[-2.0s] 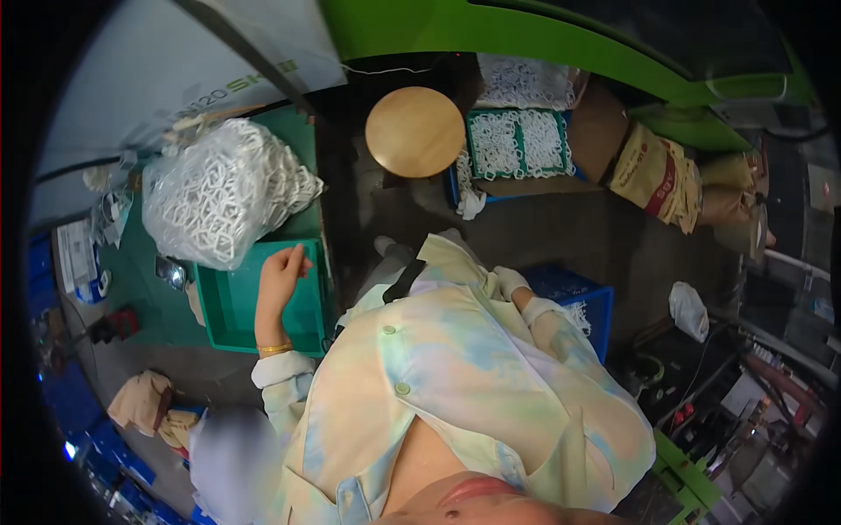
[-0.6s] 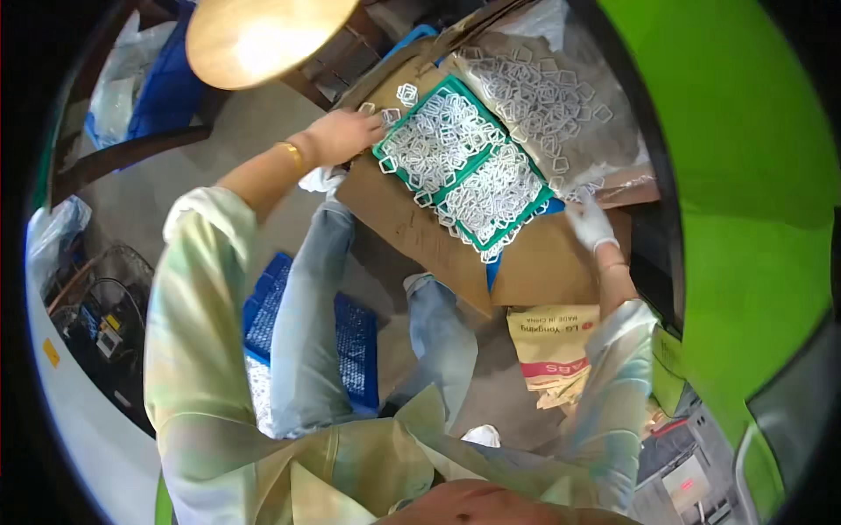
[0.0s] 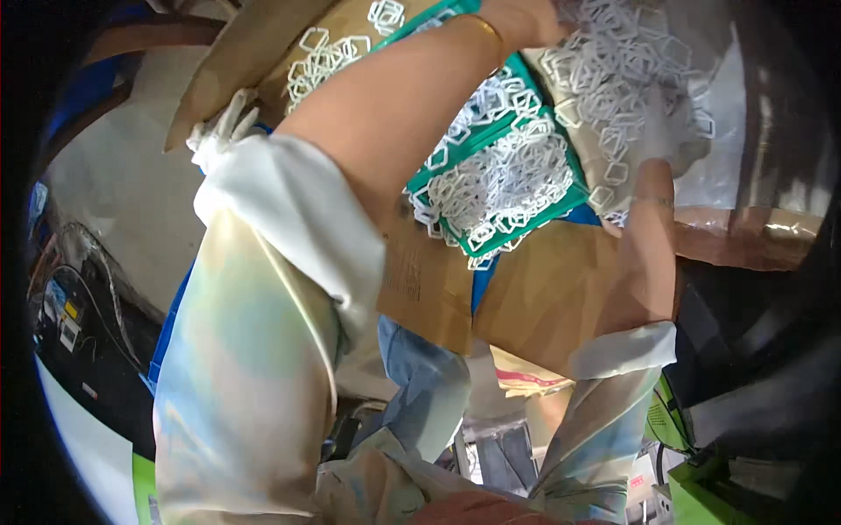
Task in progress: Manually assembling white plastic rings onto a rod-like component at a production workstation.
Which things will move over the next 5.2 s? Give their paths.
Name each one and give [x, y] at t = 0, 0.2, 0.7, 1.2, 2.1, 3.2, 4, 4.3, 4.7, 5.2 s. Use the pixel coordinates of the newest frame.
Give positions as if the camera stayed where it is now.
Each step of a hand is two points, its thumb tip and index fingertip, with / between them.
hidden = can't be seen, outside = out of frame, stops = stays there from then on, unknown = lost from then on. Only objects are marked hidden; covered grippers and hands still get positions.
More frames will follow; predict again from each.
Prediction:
green tray filled with white rings: [506, 186] [506, 186] [506, 186] [506, 186] [506, 186] [506, 186] [487, 179] [494, 178] [477, 249] [481, 283]
heap of white plastic rings: [615, 72] [527, 65] hidden hidden hidden hidden hidden hidden hidden hidden
left hand: [555, 26]/outside [525, 54]/[527, 28] [519, 93]/[548, 67] [438, 187]/[446, 166] [363, 264]/[367, 243] [369, 258]/[371, 239] [387, 266]/[390, 254] [383, 268]/[386, 254] [432, 328]/[405, 289] [397, 355]/[389, 313]
right hand: [637, 72]/[662, 83] [539, 56]/[554, 55] [615, 169]/[631, 166] [631, 191]/[637, 189] [492, 60]/[514, 43] [457, 203]/[464, 193] [486, 237]/[485, 227] [490, 248]/[486, 238] [468, 314]/[460, 297] [429, 343]/[426, 322]

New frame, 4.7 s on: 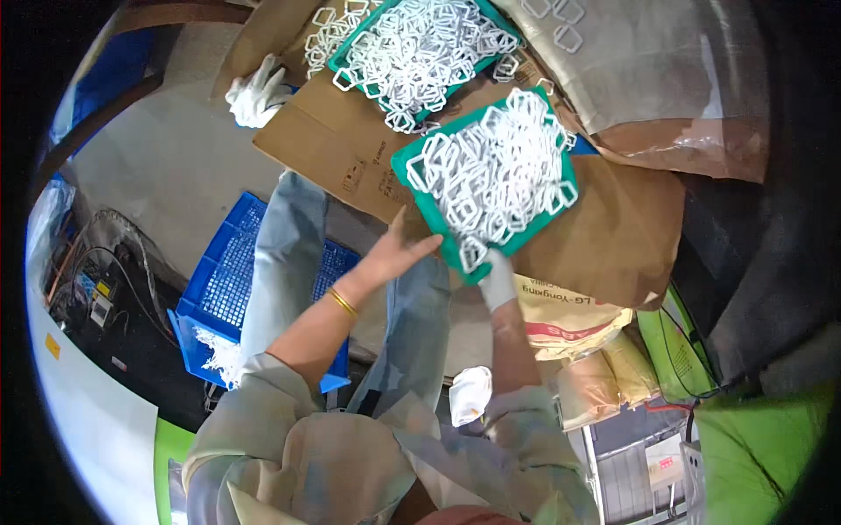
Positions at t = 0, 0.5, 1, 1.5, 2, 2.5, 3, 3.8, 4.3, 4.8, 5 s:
green tray filled with white rings: [489, 177] [478, 177] [471, 228] [461, 440] [225, 513] [116, 380] [97, 379] hidden hidden hidden hidden
empty green plastic tray: hidden hidden hidden hidden hidden hidden hidden [422, 489] [391, 421] [351, 230] [303, 200]
left hand: [439, 235]/[419, 206] [402, 250]/[399, 216] [367, 296]/[368, 253] [333, 381]/[334, 330] [273, 418]/[263, 386] [191, 395]/[187, 383] [156, 385]/[154, 375] unknown
right hand: [481, 243]/[475, 229] [438, 257]/[437, 240] [460, 353]/[464, 339] [378, 467]/[378, 470] [200, 524]/[169, 519] unknown

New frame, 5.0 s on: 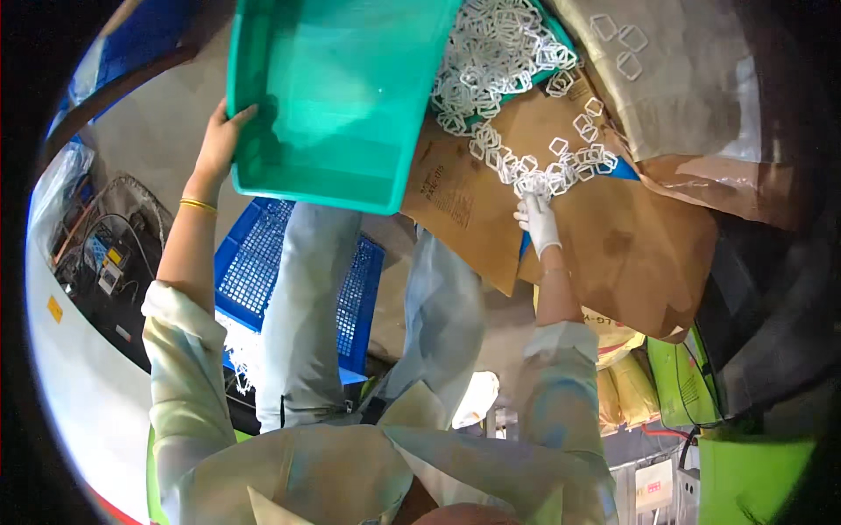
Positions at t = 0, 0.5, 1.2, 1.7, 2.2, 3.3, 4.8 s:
empty green plastic tray: [342, 85] [454, 135] hidden [103, 73] stops
bunch of white plastic rings: [545, 171] [545, 171] [545, 171] [545, 171] [538, 174] [513, 148] [530, 129]
left hand: [259, 102]/[257, 89] [342, 142]/[337, 125] unknown
right hand: [531, 192]/[525, 198] [559, 201]/[529, 190] [504, 200]/[494, 165] [551, 226]/[554, 227] [553, 185]/[555, 185] [529, 142]/[526, 140] [510, 211]/[514, 213]

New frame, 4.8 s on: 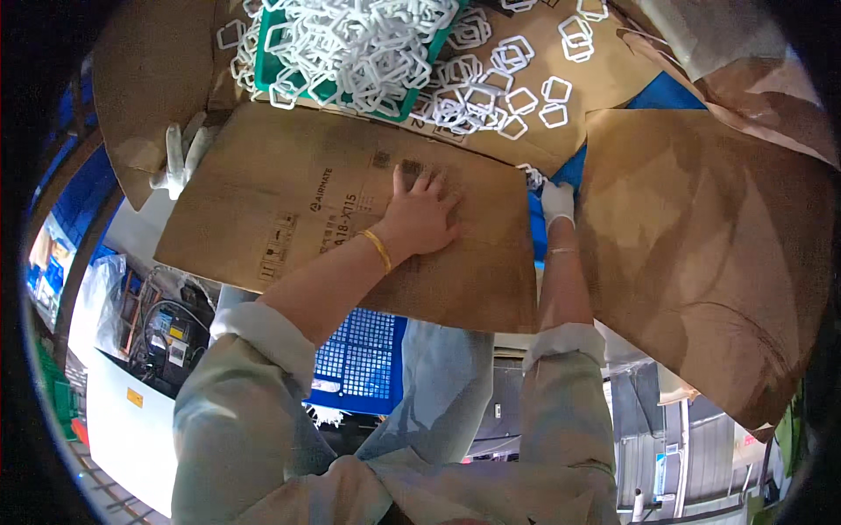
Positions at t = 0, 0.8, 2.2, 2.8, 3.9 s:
bunch of white plastic rings: [470, 98] [470, 98] [340, 12] hidden hidden
left hand: [464, 227]/[459, 188] [485, 156]/[458, 126] outside [491, 118]/[468, 92] [498, 110]/[500, 80]
right hand: [543, 179]/[551, 179] [576, 93]/[589, 89] outside [545, 114]/[544, 121] [575, 106]/[586, 110]

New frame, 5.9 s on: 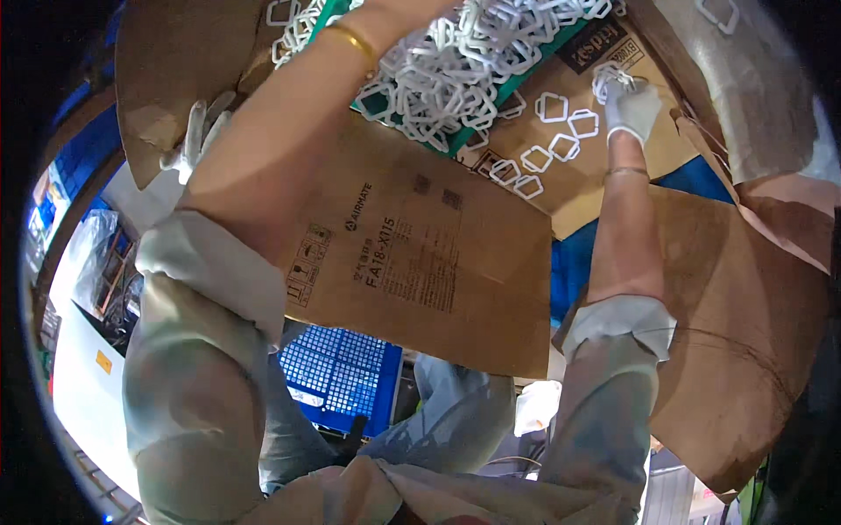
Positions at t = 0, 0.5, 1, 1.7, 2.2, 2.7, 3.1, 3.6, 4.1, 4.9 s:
handful of white plastic rings: [541, 151] [541, 151] [541, 151] [541, 151] [541, 151] [541, 151] [541, 151] [541, 151] [556, 145] [554, 169]
left hand: outside outside [381, 188]/[378, 66] [388, 264]/[394, 209] [387, 259]/[391, 212] [395, 260]/[395, 215] [400, 266]/[404, 224] [469, 139]/[465, 139] [528, 147]/[517, 132] [519, 123]/[525, 107]
right hand: [622, 77]/[632, 87] [594, 43]/[606, 28] [742, 117]/[745, 113] [586, 21]/[605, 9] [563, 58]/[569, 43] [502, 92]/[508, 82] [585, 110]/[616, 110] [616, 111]/[629, 109] [577, 124]/[588, 118] [569, 162]/[576, 155]

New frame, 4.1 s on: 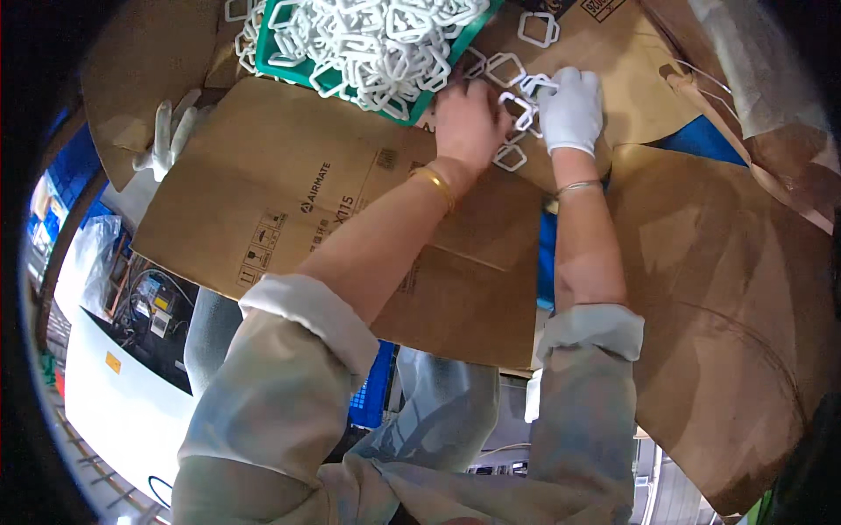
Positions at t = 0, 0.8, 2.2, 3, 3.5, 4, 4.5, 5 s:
handful of white plastic rings: [523, 102] [526, 131] [507, 175] [276, 69] hidden hidden hidden hidden
left hand: [497, 111]/[484, 96] [487, 87]/[493, 70] [470, 147]/[478, 134] [320, 74]/[313, 41] [314, 96]/[288, 85] [290, 75]/[281, 44] [308, 68]/[300, 44] [318, 95]/[323, 93]
right hand: [551, 82]/[564, 75] [547, 124]/[554, 117] [513, 170]/[524, 161] [372, 75]/[393, 46] [426, 128]/[438, 124] [378, 125]/[387, 107] [323, 112]/[334, 100] [306, 113]/[308, 100]

